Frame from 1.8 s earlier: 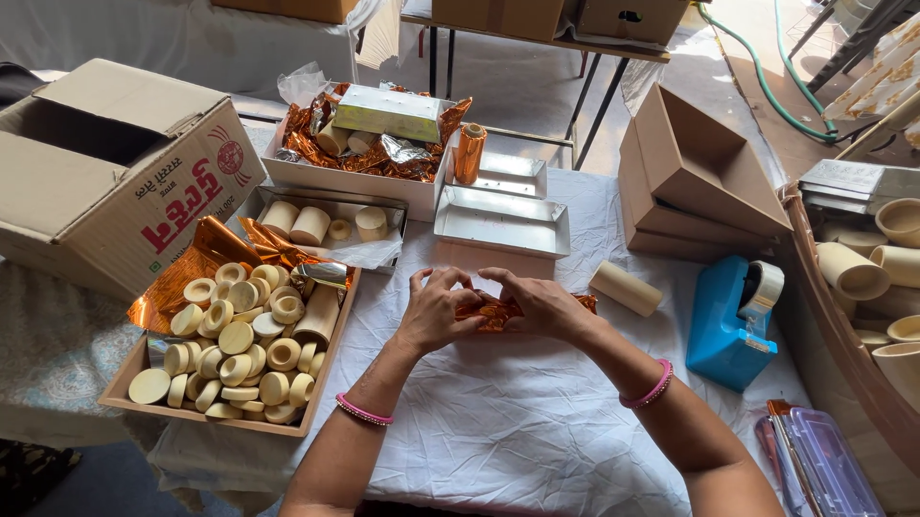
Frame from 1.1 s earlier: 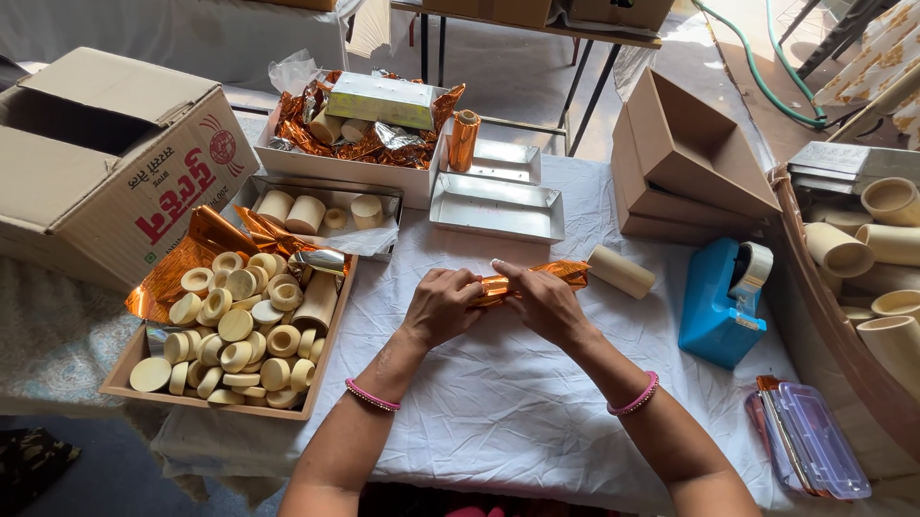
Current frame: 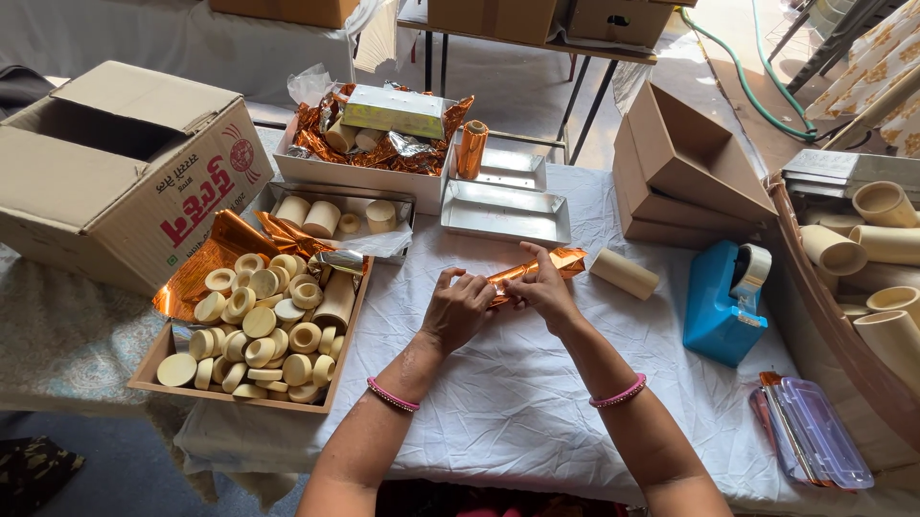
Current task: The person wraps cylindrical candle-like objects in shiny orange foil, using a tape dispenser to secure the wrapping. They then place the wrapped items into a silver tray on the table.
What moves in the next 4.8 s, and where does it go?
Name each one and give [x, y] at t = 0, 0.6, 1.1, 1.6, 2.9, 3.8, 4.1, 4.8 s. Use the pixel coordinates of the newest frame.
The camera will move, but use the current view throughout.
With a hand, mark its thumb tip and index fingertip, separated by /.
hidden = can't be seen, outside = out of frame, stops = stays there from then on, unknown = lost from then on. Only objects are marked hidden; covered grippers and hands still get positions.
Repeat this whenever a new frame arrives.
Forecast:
orange foil-wrapped cylinder: [520, 277] [522, 275] [520, 275] [486, 254] [505, 269] [501, 275] stops
left hand: [493, 308]/[491, 288] [496, 310]/[486, 291] [502, 300]/[486, 253] [501, 291]/[475, 252] [509, 297]/[498, 267] [511, 295]/[492, 257] [510, 300]/[497, 262] [508, 298]/[500, 265]
right hand: [505, 279]/[521, 245] [506, 306]/[533, 257] [522, 290]/[538, 293] [499, 282]/[510, 273] [511, 282]/[509, 273] [498, 290]/[509, 282] [500, 296]/[513, 282] [492, 293]/[502, 277]

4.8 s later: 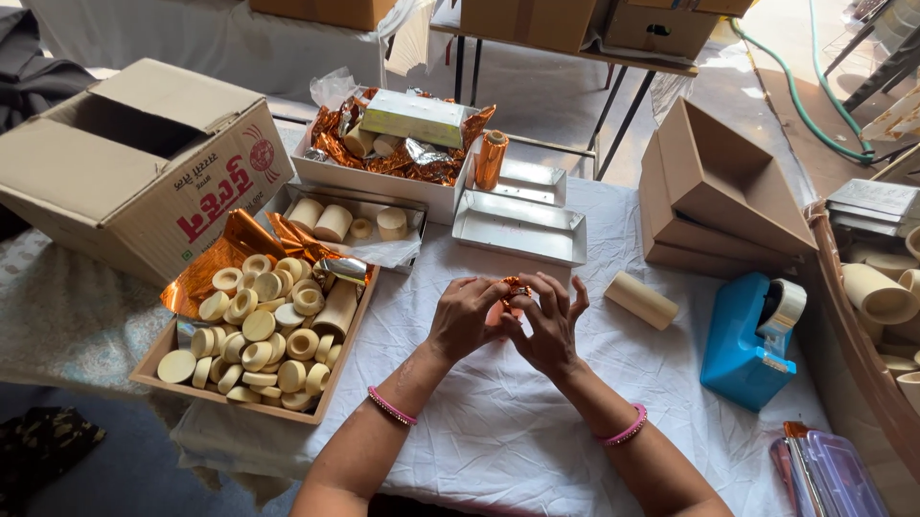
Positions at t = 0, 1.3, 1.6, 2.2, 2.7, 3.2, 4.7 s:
orange foil-wrapped cylinder: [512, 299] [512, 304] [509, 297] [507, 310] [506, 311] [510, 319] [532, 148]
round cream ring cap: hidden [292, 356] [276, 349] [518, 288] [514, 289] hidden [540, 122]
left hand: [516, 321]/[509, 286] [542, 299]/[526, 284] [539, 296]/[528, 284] [531, 303]/[500, 277] [534, 325]/[497, 258] [532, 322]/[499, 258] [487, 235]/[486, 232]
right hand: [500, 314]/[511, 299] [334, 350]/[324, 341] [326, 333]/[327, 331] [522, 294]/[511, 282] [514, 290]/[504, 285] [521, 291]/[506, 288] [525, 151]/[561, 107]

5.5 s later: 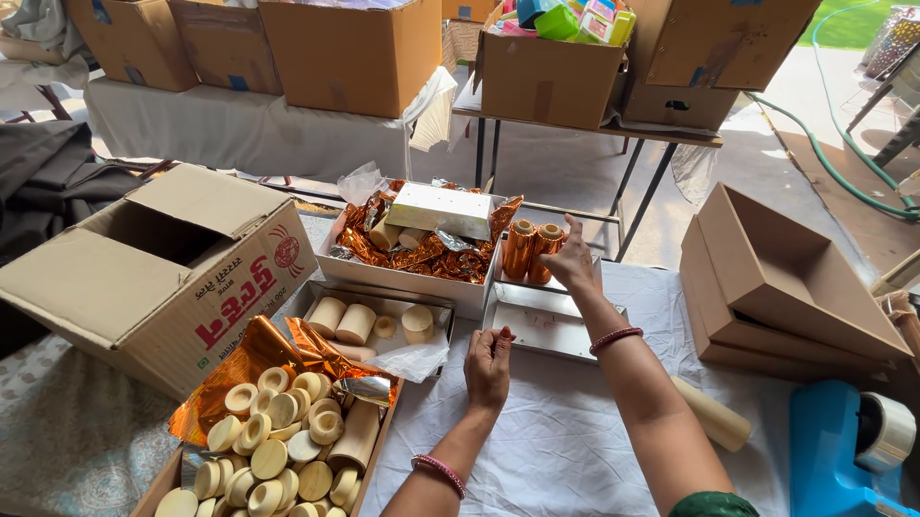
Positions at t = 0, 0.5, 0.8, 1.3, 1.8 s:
left hand: [507, 329]/[509, 341] [510, 331]/[511, 344] [511, 329]/[504, 349] [524, 332]/[514, 350] outside
right hand: [543, 257]/[570, 214] [551, 277]/[573, 234] [543, 276]/[580, 227] [589, 316]/[591, 301] [472, 384]/[470, 365]

